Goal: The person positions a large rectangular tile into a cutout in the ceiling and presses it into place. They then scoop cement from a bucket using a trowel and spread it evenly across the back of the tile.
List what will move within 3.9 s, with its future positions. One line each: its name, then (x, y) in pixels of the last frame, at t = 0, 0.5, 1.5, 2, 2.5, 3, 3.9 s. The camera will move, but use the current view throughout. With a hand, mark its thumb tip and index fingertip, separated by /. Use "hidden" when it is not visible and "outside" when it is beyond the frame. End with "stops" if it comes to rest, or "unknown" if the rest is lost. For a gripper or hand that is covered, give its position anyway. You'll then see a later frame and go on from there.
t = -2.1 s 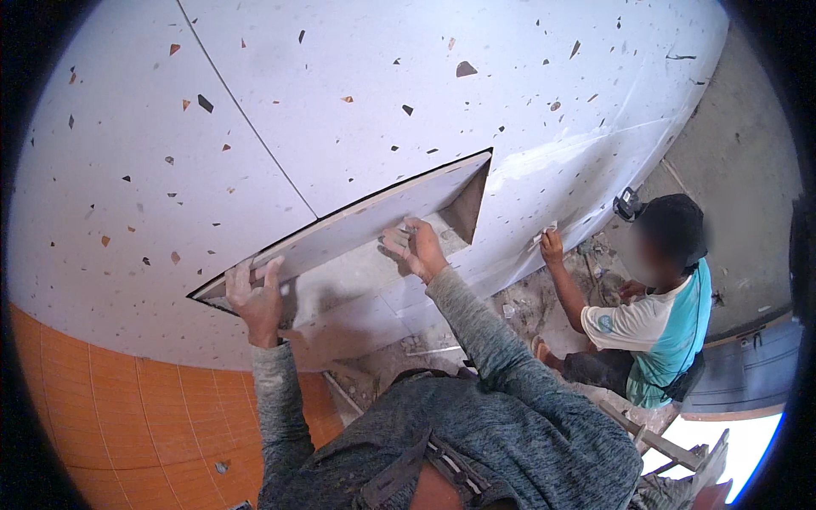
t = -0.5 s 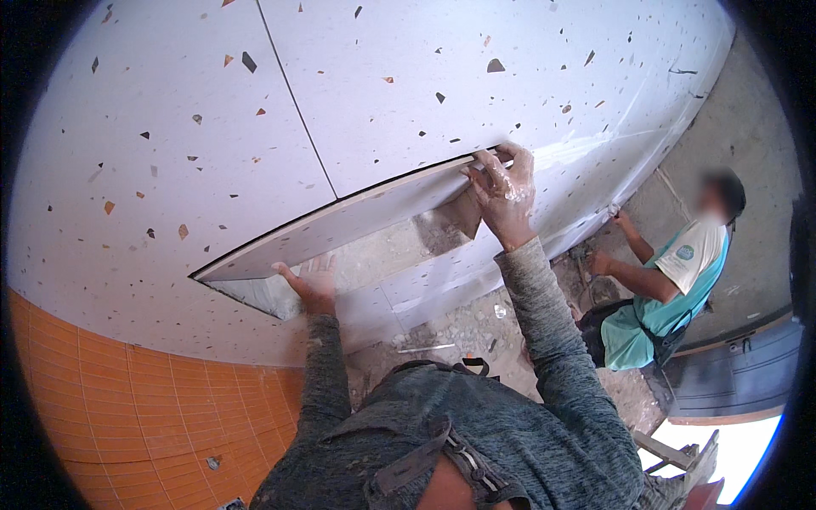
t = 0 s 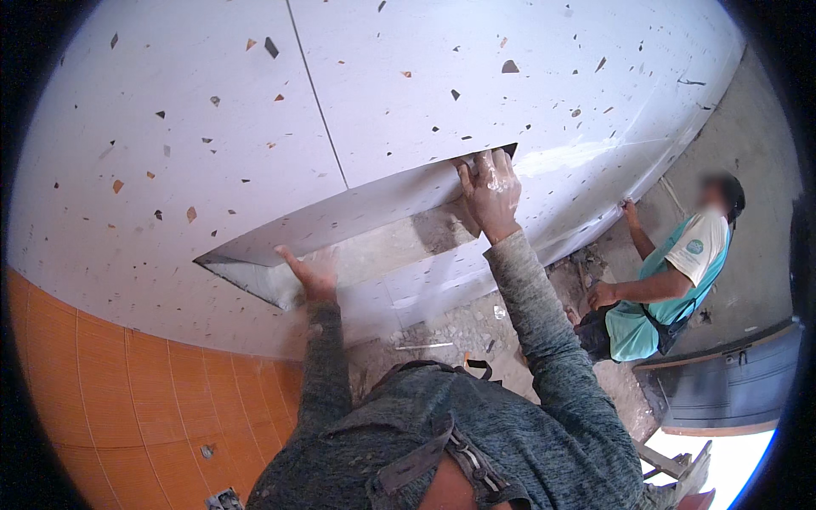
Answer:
right hand: (464, 163)/(476, 154) (458, 158)/(469, 143) (424, 166)/(430, 139) (431, 171)/(439, 149) (437, 172)/(454, 144) (437, 173)/(462, 165) (463, 176)/(461, 160)

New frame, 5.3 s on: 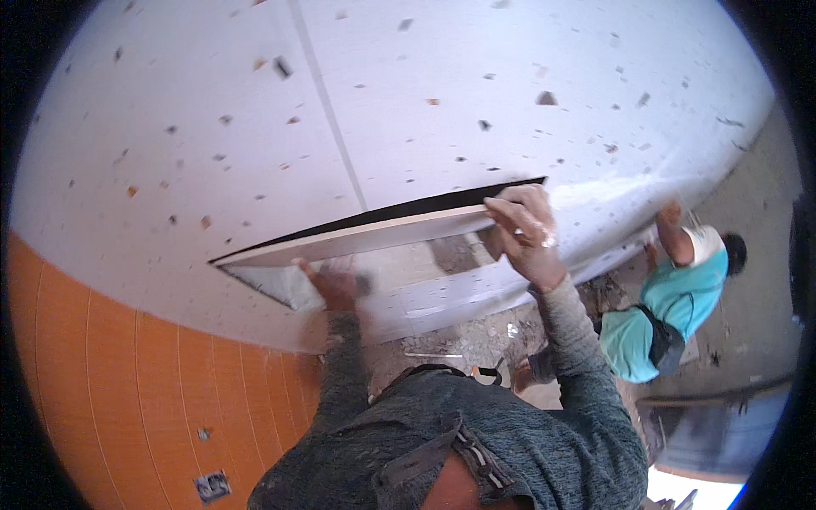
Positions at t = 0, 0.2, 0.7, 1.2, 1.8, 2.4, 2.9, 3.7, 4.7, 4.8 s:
left hand: (296, 263)/(321, 245) (299, 260)/(326, 244) (301, 262)/(327, 250) (282, 260)/(288, 251) (286, 257)/(282, 262) (282, 261)/(294, 247) (303, 261)/(302, 251) (295, 255)/(304, 239) (280, 255)/(284, 251) (277, 256)/(282, 251)
right hand: (499, 218)/(491, 202) (504, 217)/(494, 198) (501, 212)/(497, 203) (485, 208)/(494, 202) (485, 206)/(491, 197) (471, 211)/(482, 199) (468, 213)/(482, 199) (465, 213)/(475, 194) (475, 207)/(482, 194) (475, 206)/(482, 194)

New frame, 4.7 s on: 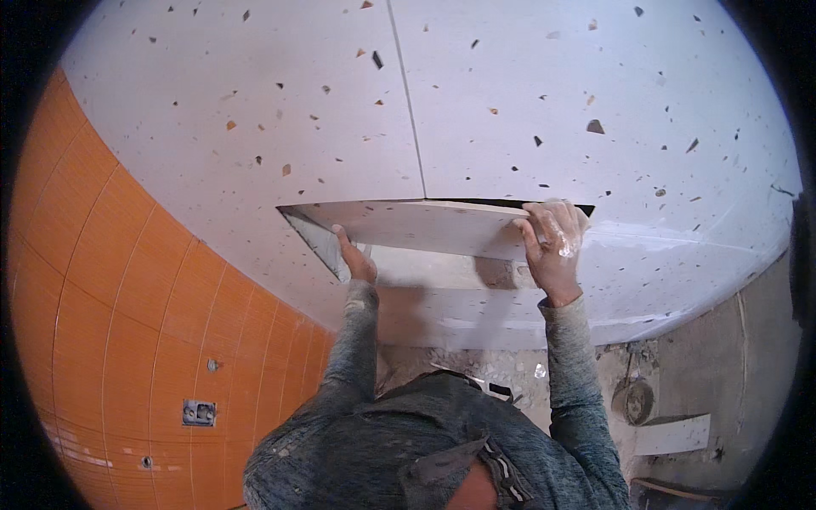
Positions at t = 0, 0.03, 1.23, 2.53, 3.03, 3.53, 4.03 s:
right hand: (521, 220)/(529, 209) (521, 219)/(529, 209) (520, 221)/(525, 211) (515, 268)/(546, 255) (513, 255)/(535, 257) (514, 251)/(527, 254) (518, 253)/(525, 255)

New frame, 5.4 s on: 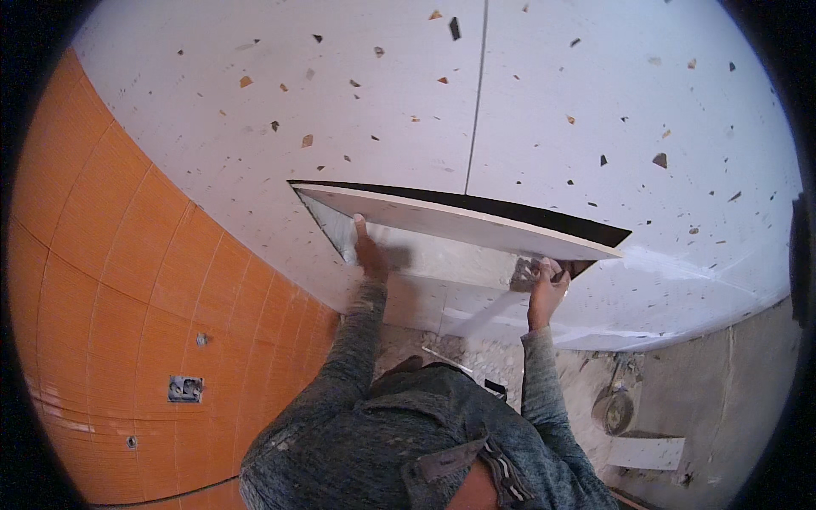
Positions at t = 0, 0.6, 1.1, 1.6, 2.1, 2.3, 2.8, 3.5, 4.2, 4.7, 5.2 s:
white speckled rectangular tile: (449, 223) (460, 224) (466, 225) (464, 226) (465, 226) (463, 225) (459, 223) (455, 235) (464, 237) (471, 242) (462, 239)
left hand: (361, 220)/(358, 216) (365, 217)/(372, 214) (386, 224)/(369, 210) (356, 212)/(375, 205) (373, 214)/(379, 211) (366, 215)/(377, 214) (357, 207)/(349, 211) (359, 212)/(351, 209) (363, 207)/(352, 204) (354, 207)/(354, 200) (350, 208)/(351, 200)
right hand: (546, 260)/(552, 260) (530, 273)/(552, 261) (535, 242)/(552, 223) (530, 238)/(544, 235) (541, 238)/(554, 237) (535, 236)/(547, 232) (534, 230)/(544, 228) (534, 252)/(542, 251) (531, 253)/(541, 252) (527, 253)/(540, 252) (525, 257)/(537, 256)

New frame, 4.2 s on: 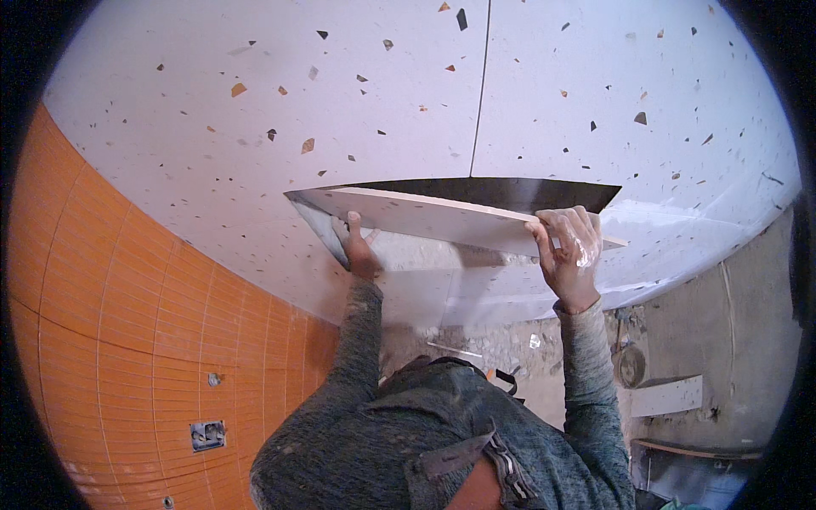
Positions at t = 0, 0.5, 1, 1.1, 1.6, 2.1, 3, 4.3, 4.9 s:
left hand: (353, 214)/(339, 214) (343, 215)/(339, 209) (339, 217)/(337, 210) (338, 223)/(335, 216) (346, 212)/(338, 210) (337, 210)/(335, 207) (342, 211)/(334, 210) (522, 275)/(521, 275) (497, 286)/(497, 276)
right hand: (534, 223)/(544, 220) (530, 224)/(542, 221) (529, 228)/(541, 225) (532, 229)/(541, 225) (534, 210)/(542, 207) (531, 212)/(541, 210) (529, 210)/(540, 208) stops

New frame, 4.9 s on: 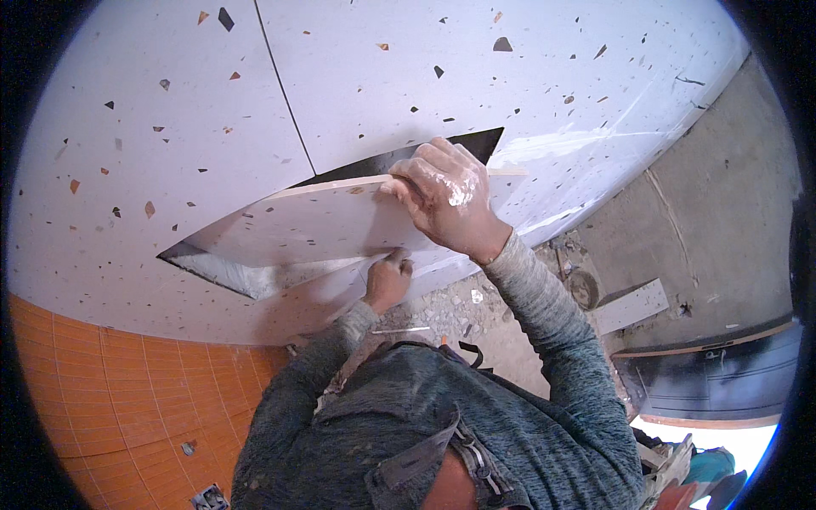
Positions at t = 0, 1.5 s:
white speckled rectangular tile: (344, 219) (430, 284)
left hand: (408, 262)/(405, 253) (343, 268)/(393, 260)
right hand: (396, 183)/(403, 174) (497, 315)/(513, 306)

